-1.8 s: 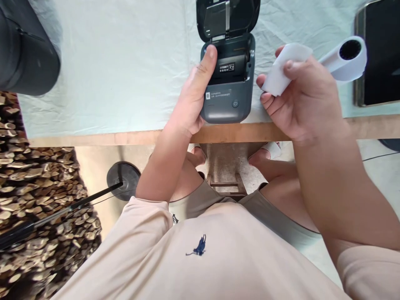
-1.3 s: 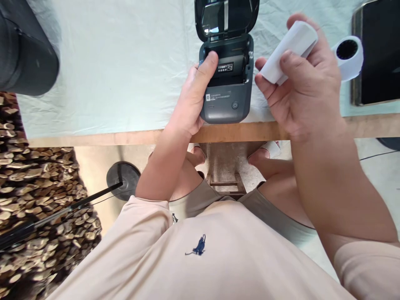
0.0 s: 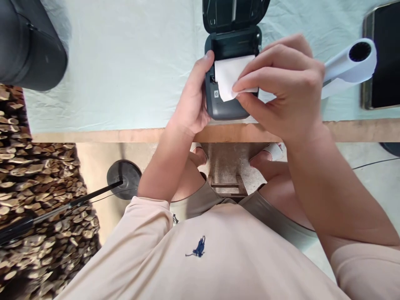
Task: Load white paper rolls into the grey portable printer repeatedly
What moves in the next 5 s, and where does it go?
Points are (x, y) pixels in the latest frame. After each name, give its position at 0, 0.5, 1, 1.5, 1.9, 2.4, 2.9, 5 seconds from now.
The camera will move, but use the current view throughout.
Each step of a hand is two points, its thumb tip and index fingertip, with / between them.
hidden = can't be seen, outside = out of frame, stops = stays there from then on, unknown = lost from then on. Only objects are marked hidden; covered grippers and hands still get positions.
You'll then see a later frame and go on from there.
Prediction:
grey portable printer: (233, 75) (232, 73) (245, 79) (243, 77) (245, 77) (245, 76) (251, 83) (239, 73)
white paper roll with narrow core: (234, 73) (233, 77) (245, 88) (240, 110) (247, 103) (242, 102) (252, 85) (284, 76)
white paper roll with wide black core: (349, 66) (349, 66) (349, 66) (349, 66) (349, 66) (349, 66) (349, 66) (399, 28)
left hand: (212, 55)/(242, 57) (231, 73)/(229, 61) (244, 93)/(244, 50) (237, 75)/(238, 47) (219, 72)/(244, 67) (218, 64)/(246, 59) (237, 74)/(251, 60) (222, 64)/(234, 60)
right hand: (248, 97)/(235, 91) (243, 119)/(232, 115) (356, 3)/outside (267, 72)/(272, 27) (271, 68)/(279, 23) (267, 89)/(301, 2) (269, 78)/(267, 64) outside

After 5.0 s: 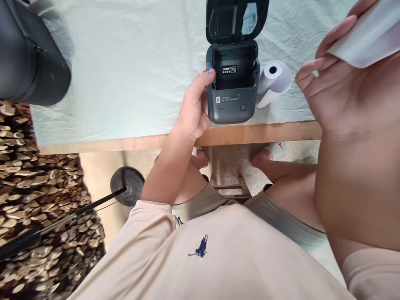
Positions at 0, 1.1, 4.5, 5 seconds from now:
grey portable printer: (232, 81) (239, 88) (233, 74) (235, 74)
white paper roll with narrow core: (273, 82) (273, 82) (273, 82) (287, 67)
white paper roll with wide black core: (370, 37) (242, 96) (322, 45) (354, 32)
left hand: (215, 74)/(227, 70) (237, 99)/(237, 72) (209, 71)/(231, 64) (210, 72)/(224, 60)
right hand: (397, 25)/outside (292, 49)/outside (318, 62)/(352, 13) (276, 81)/(285, 48)

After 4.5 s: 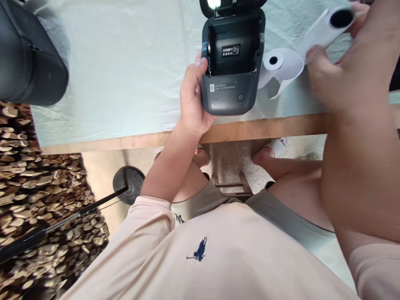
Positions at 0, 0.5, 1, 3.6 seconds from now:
grey portable printer: (231, 65) (233, 66) (240, 67) (249, 75)
white paper roll with narrow core: (279, 69) (288, 56) (310, 18) (248, 76)
white paper roll with wide black core: (327, 32) (363, 12) hidden hidden
left hand: (205, 63)/(229, 55) (206, 64)/(221, 52) (216, 64)/(229, 34) (231, 69)/(242, 65)
right hand: (323, 50)/outside (277, 72)/(287, 36) (320, 27)/outside (301, 29)/(290, 5)

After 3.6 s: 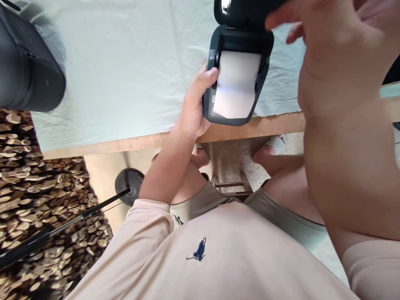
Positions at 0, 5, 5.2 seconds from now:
grey portable printer: (237, 75) (227, 76) (231, 78)
white paper roll with narrow core: (238, 75) (278, 60) (278, 60)
white paper roll with wide black core: hidden (250, 37) (249, 55)
right hand: (281, 27)/(273, 3) (247, 75)/(257, 24) (249, 76)/(255, 37)

